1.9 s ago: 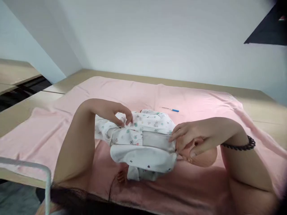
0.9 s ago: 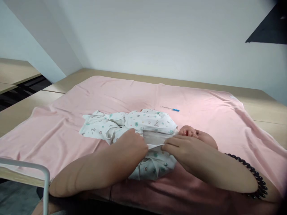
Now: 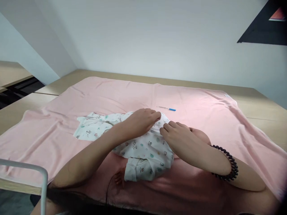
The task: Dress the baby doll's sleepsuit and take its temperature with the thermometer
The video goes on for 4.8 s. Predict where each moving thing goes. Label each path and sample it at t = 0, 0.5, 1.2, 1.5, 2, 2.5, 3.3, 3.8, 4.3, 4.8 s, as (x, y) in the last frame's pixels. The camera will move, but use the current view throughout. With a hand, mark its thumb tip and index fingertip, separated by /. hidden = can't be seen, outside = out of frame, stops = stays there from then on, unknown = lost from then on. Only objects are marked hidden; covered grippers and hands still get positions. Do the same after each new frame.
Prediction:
left hand: (154, 120)/(155, 124) (164, 130)/(162, 136) (163, 130)/(163, 134) (166, 132)/(164, 134) (167, 130)/(166, 131) (150, 125)/(151, 130) (147, 132)/(148, 134) (148, 137)/(147, 135) (146, 133)/(142, 133) (147, 132)/(150, 132)
right hand: (172, 138)/(168, 139) (180, 141)/(177, 143) (178, 140)/(170, 135) (177, 134)/(177, 142) (177, 138)/(171, 135) (162, 135)/(163, 133) (156, 135)/(153, 134) (154, 134)/(153, 136) (156, 133)/(153, 134) (156, 134)/(154, 134)

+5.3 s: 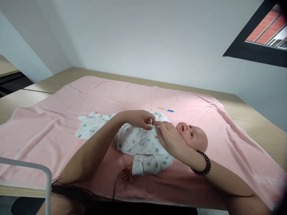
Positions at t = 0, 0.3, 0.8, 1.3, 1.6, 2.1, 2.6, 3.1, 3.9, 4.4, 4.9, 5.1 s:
left hand: (151, 129)/(150, 128) (144, 124)/(143, 128) (139, 130)/(141, 128) (137, 130)/(140, 130) (137, 129)/(140, 130) (138, 129)/(140, 130) (138, 128)/(141, 129) (140, 129)/(141, 130) (139, 130)/(141, 130) (139, 129)/(141, 131) stops
right hand: (159, 130)/(153, 126) (152, 133)/(147, 125) (150, 134)/(143, 136) (149, 135)/(142, 133) (149, 136)/(142, 133) (151, 136)/(144, 136) (153, 135)/(142, 132) (152, 136)/(142, 132) (152, 137)/(142, 132) (151, 137)/(141, 131) (150, 138)/(142, 132) (149, 138)/(141, 132)

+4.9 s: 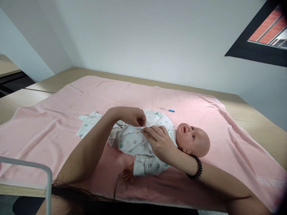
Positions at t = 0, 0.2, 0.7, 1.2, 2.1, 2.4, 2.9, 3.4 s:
white patterned sleepsuit: (139, 139) (139, 138) (139, 138) (139, 138) (140, 136) (140, 136) (141, 136) (146, 129)
left hand: (140, 129)/(142, 131) (141, 127)/(143, 131) (139, 129)/(141, 130) (139, 128)/(139, 130) (131, 128)/(127, 125) (131, 127)/(128, 124) (132, 125)/(128, 124) (147, 113)/(141, 115)
right hand: (151, 138)/(143, 132) (151, 138)/(143, 132) (151, 138)/(143, 130) (152, 138)/(142, 129) (157, 136)/(150, 123) (175, 123)/(171, 119) (173, 128)/(173, 133) (187, 123)/(179, 125)

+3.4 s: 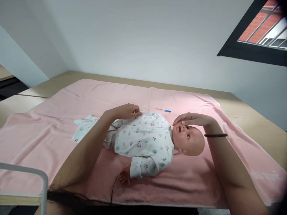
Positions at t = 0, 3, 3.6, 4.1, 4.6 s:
left hand: (142, 114)/(137, 116) (180, 149)/(182, 123) (180, 156)/(182, 128) (184, 150)/(177, 126) (184, 146)/(178, 124)

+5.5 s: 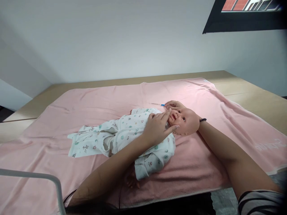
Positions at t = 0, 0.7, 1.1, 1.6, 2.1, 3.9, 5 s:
left hand: (178, 125)/(172, 111) (175, 134)/(172, 109) (175, 133)/(172, 111) (176, 132)/(171, 111) (172, 136)/(168, 110) (136, 144)/(138, 120) unknown

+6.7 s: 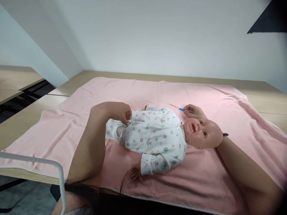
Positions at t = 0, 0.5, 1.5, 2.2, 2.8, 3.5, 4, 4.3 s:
left hand: (125, 124)/(126, 122) (128, 127)/(131, 131) (117, 135)/(120, 134) (114, 128)/(111, 128) (123, 128)/(123, 129) (123, 128)/(125, 133) (121, 128)/(125, 134) (120, 150)/(129, 133)

